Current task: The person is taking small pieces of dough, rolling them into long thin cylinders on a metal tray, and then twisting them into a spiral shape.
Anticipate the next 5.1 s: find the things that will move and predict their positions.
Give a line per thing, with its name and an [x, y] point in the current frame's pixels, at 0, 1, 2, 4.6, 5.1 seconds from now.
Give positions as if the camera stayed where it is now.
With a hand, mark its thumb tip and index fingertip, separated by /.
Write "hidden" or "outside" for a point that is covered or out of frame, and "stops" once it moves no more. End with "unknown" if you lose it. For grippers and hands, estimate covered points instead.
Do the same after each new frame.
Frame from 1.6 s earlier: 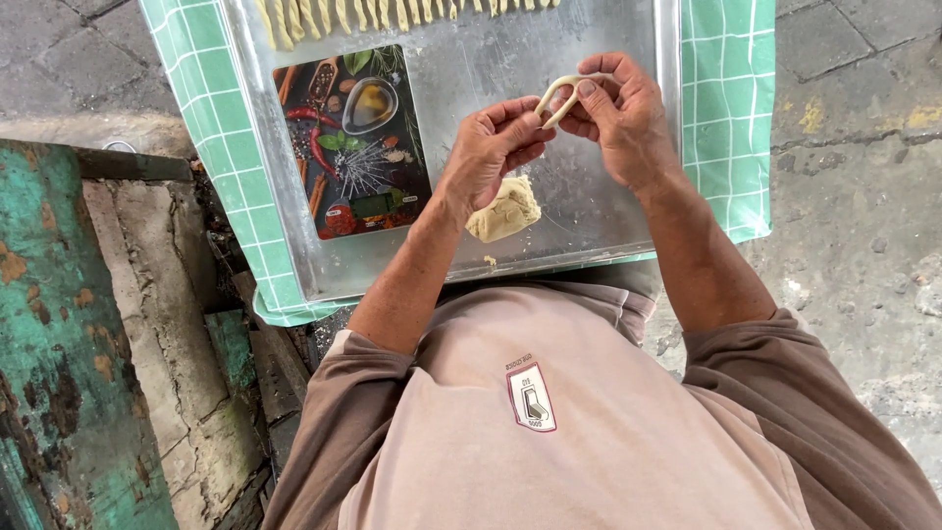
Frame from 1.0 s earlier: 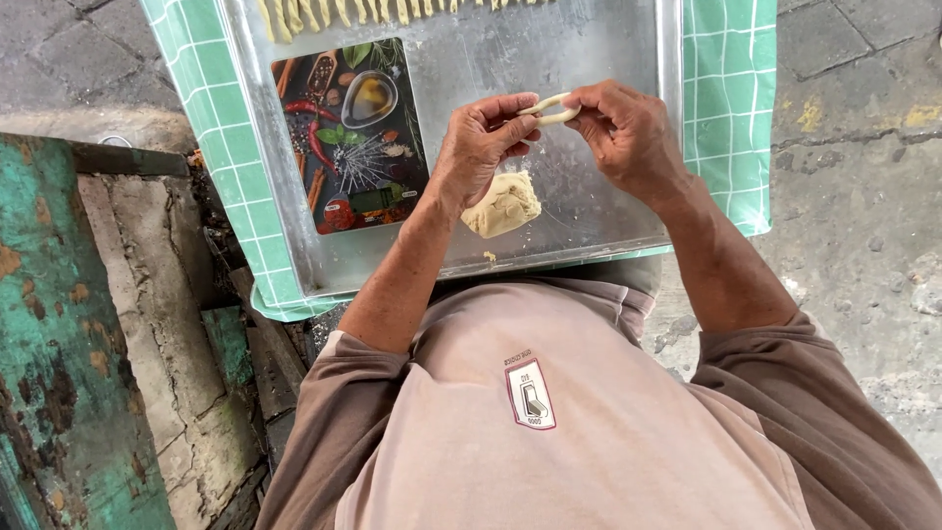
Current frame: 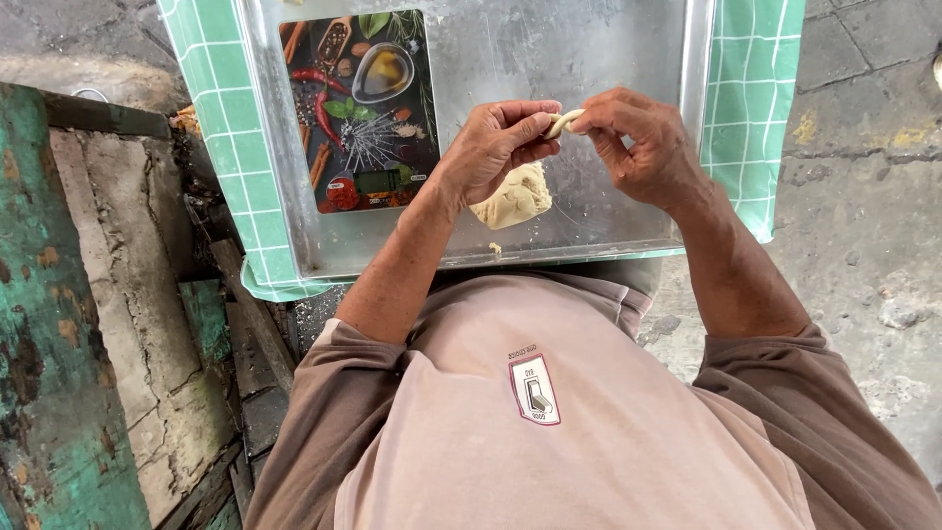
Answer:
twisted dough strand: [564, 121] [572, 116] [581, 103] outside outside
left hand: [546, 118]/[562, 111] [544, 127]/[549, 106] [549, 115]/[553, 97] [595, 12]/outside [609, 22]/outside
right hand: [588, 125]/[575, 127] [589, 123]/[596, 106] [617, 91]/[610, 96] unknown

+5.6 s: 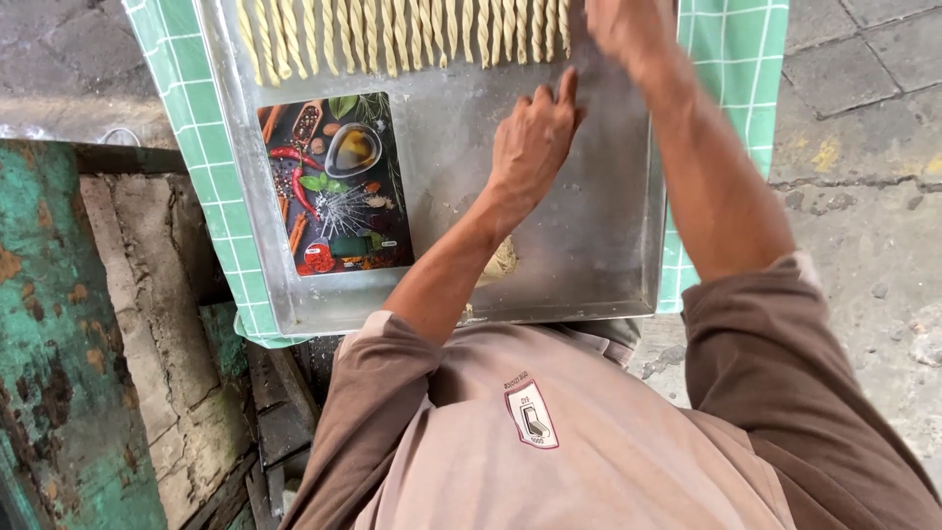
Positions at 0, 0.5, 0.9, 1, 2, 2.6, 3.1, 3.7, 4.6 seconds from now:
twisted dough strand: [565, 25] [568, 16] [568, 21] [567, 22] [565, 23] [570, 25] [566, 29] [551, 57] [551, 57]
left hand: [584, 113]/[567, 69] [523, 188]/[519, 164] [484, 212]/[483, 180] [479, 216]/[478, 186] [460, 238]/[461, 214] [459, 250]/[461, 226] [461, 251]/[462, 228] [463, 251]/[465, 227] [496, 271]/[502, 256]

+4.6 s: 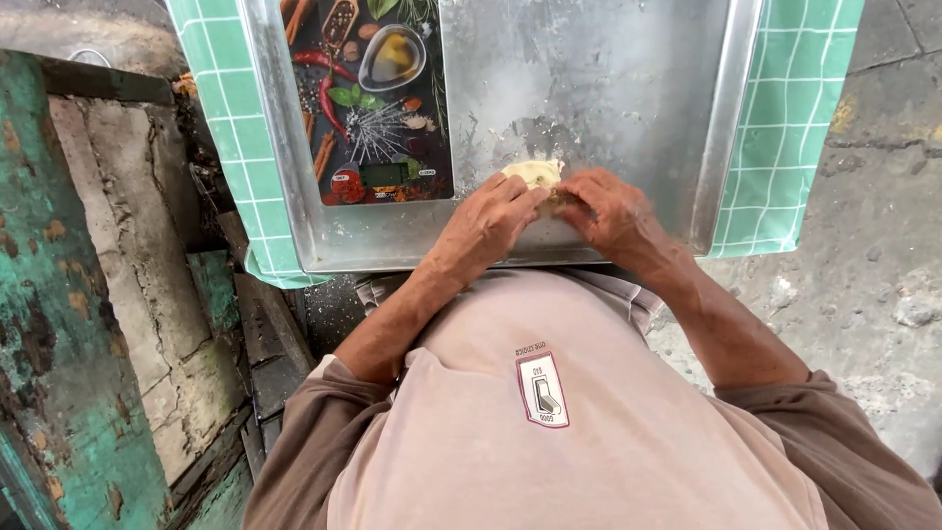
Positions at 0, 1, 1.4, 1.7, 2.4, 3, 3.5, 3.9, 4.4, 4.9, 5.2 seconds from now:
small dough piece: hidden [565, 181] [617, 130] [613, 131] [532, 182] [543, 213] [544, 193] [535, 113] [436, 55] [501, 190] [532, 187]
large dough lump: [533, 183] [533, 186] [511, 205] stops
left hand: [536, 214]/[545, 198] [537, 209]/[547, 184] [473, 215]/[481, 186] [396, 196]/[378, 144] [537, 195]/[536, 164] [531, 209]/[543, 216] [547, 201]/[546, 176] [397, 184]/[396, 142] [250, 201]/[226, 165] [492, 203]/[492, 180] [526, 188]/[521, 183]
right hand: [554, 204]/[560, 191] [563, 193]/[565, 169] [624, 130]/[615, 122] [598, 144]/[611, 121] [543, 186]/[542, 165] [542, 218]/[547, 195] [548, 206]/[551, 185] [533, 119]/[526, 112] [442, 61]/[435, 64] [501, 196]/[505, 168] [533, 195]/[533, 179]

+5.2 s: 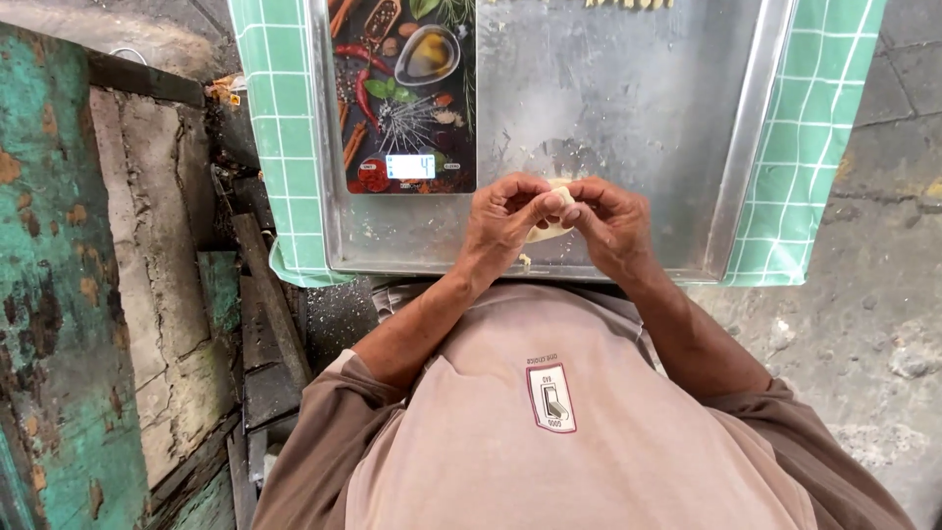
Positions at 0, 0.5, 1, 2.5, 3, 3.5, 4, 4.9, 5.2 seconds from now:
small dough piece: [561, 199] [554, 183] [548, 185] [560, 190] [461, 146] [404, 112] [439, 138] [540, 190] [551, 197]
left hand: [557, 198]/[551, 194] [517, 193]/[507, 163] [529, 202]/[503, 164] [550, 191]/[558, 176] [457, 144]/[466, 148] [382, 89]/[385, 101] [372, 109]/[374, 86] [537, 182]/[537, 181] [554, 188]/[540, 166]
right hand: [561, 207]/[560, 193] [558, 180]/[555, 175] [550, 181]/[550, 174] [566, 191]/[576, 172] [592, 172]/[572, 169] [597, 165]/[578, 167] [601, 155]/[583, 157] [545, 191]/[543, 171] [557, 201]/[560, 180]

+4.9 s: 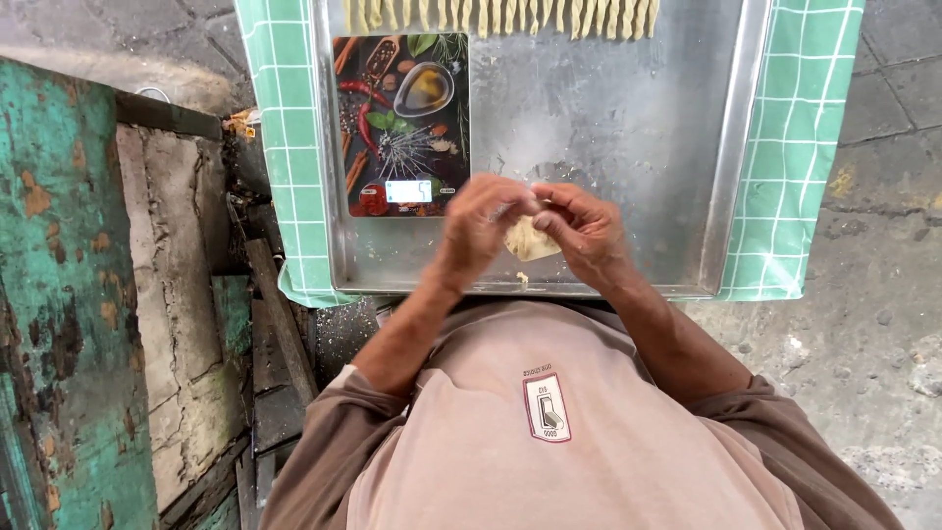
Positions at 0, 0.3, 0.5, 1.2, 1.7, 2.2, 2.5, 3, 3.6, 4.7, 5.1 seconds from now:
small dough piece: [533, 211] [544, 218] [622, 167] hidden hidden hidden hidden hidden hidden [652, 174] [648, 184]
left hand: [529, 203]/[530, 202] [545, 209]/[531, 189] [438, 160]/[452, 157] [327, 135]/[314, 117] [344, 135]/[320, 117] [348, 131]/[322, 118] [345, 134]/[323, 115] [346, 136]/[323, 117] [346, 132]/[323, 114] [329, 136]/[307, 100] [337, 137]/[318, 106]
right hand: [537, 212]/[535, 193] [549, 221]/[552, 201] [622, 173]/[616, 171] [596, 109]/[632, 32] [604, 87]/[646, 14] [591, 164]/[619, 101] [605, 99]/[647, 21] [614, 93]/[655, 20] [611, 108]/[650, 42] [742, 128]/[730, 94] [633, 191]/[630, 181]

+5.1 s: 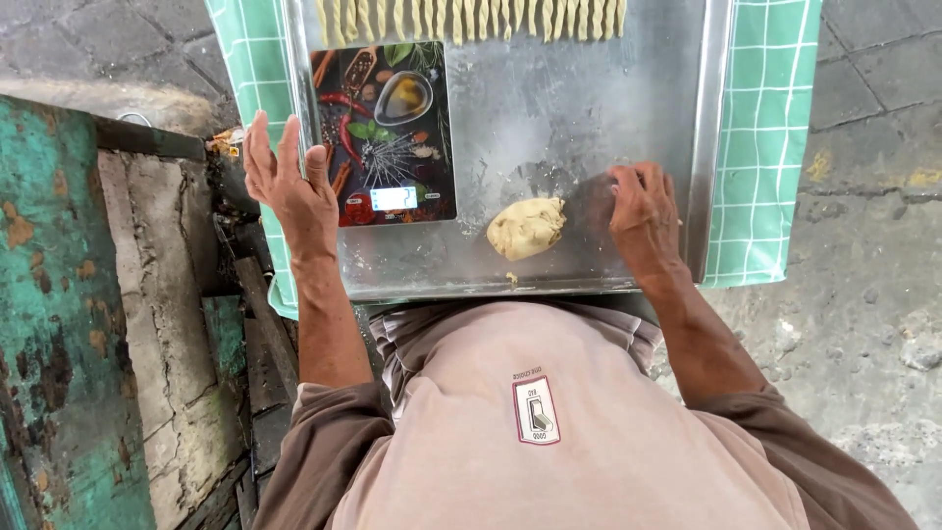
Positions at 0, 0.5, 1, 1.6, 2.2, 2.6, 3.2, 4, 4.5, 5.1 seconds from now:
small dough piece: [626, 177] [620, 188] [615, 198] hidden hidden hidden hidden [606, 177] stops
left hand: [321, 149]/[301, 120] [613, 229]/[600, 169] [624, 187]/[643, 161] [503, 189]/[495, 136] [312, 152]/[294, 134] [313, 148]/[293, 130] [312, 147]/[290, 127] [328, 146]/[287, 123] stops
right hand: [614, 185]/[611, 176] [724, 170]/[689, 124] [686, 161]/[626, 138] [631, 180]/[636, 124] [582, 177]/[606, 108] [594, 102]/[616, 31] [578, 133]/[612, 63] [804, 101]/[767, 84] [721, 300]/[713, 305] [861, 200]/[806, 192]

